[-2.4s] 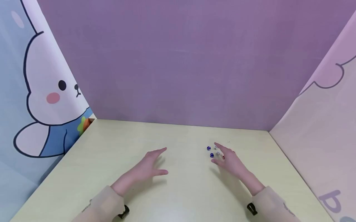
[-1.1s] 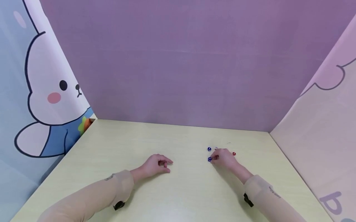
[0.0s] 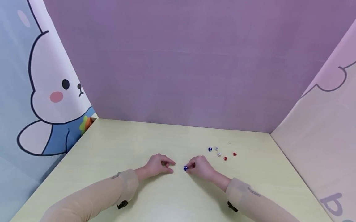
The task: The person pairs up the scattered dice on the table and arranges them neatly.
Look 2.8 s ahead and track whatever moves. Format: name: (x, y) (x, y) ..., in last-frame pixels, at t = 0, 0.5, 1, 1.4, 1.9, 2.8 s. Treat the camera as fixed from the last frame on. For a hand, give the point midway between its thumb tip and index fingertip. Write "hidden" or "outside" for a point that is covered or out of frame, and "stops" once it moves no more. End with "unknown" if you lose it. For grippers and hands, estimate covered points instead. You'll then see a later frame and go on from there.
blue die: (186, 168) (176, 166) stops
right hand: (185, 170) (177, 169) (177, 167) (194, 159) (209, 146) (206, 153)

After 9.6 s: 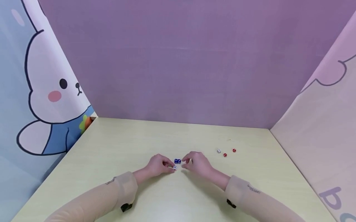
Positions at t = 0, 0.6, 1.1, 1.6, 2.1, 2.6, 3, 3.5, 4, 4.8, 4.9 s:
white die: (219, 151) (219, 151) (219, 150) (218, 150) (212, 151) (209, 158) (207, 164) (198, 171) (184, 169) (179, 166) (179, 166)
right hand: (181, 164) (210, 154) (220, 152) (217, 152) (212, 154) (208, 160) (206, 167) (196, 174) (183, 172) (179, 169) (180, 169)

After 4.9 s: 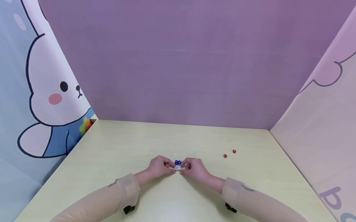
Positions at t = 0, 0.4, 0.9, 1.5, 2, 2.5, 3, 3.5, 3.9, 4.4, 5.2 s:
red die: (225, 156) (225, 156) (225, 156) (225, 156) (224, 156) (217, 159) (209, 166) (201, 174) (191, 179) (180, 177) (175, 175)
right hand: (180, 170) (196, 170) (222, 158) (226, 156) (224, 157) (217, 161) (210, 168) (201, 177) (191, 182) (179, 180) (180, 177)

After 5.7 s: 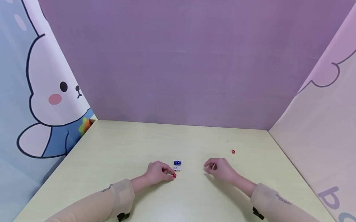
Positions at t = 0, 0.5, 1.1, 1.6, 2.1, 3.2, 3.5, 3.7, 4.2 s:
red die: (234, 152) (233, 151) (233, 151) (232, 151) (225, 155) (203, 173) (195, 177) (189, 177) (179, 175)
right hand: (205, 170) (230, 155) (233, 152) (232, 153) (224, 156) (203, 176) (194, 180) (189, 180) (179, 177)

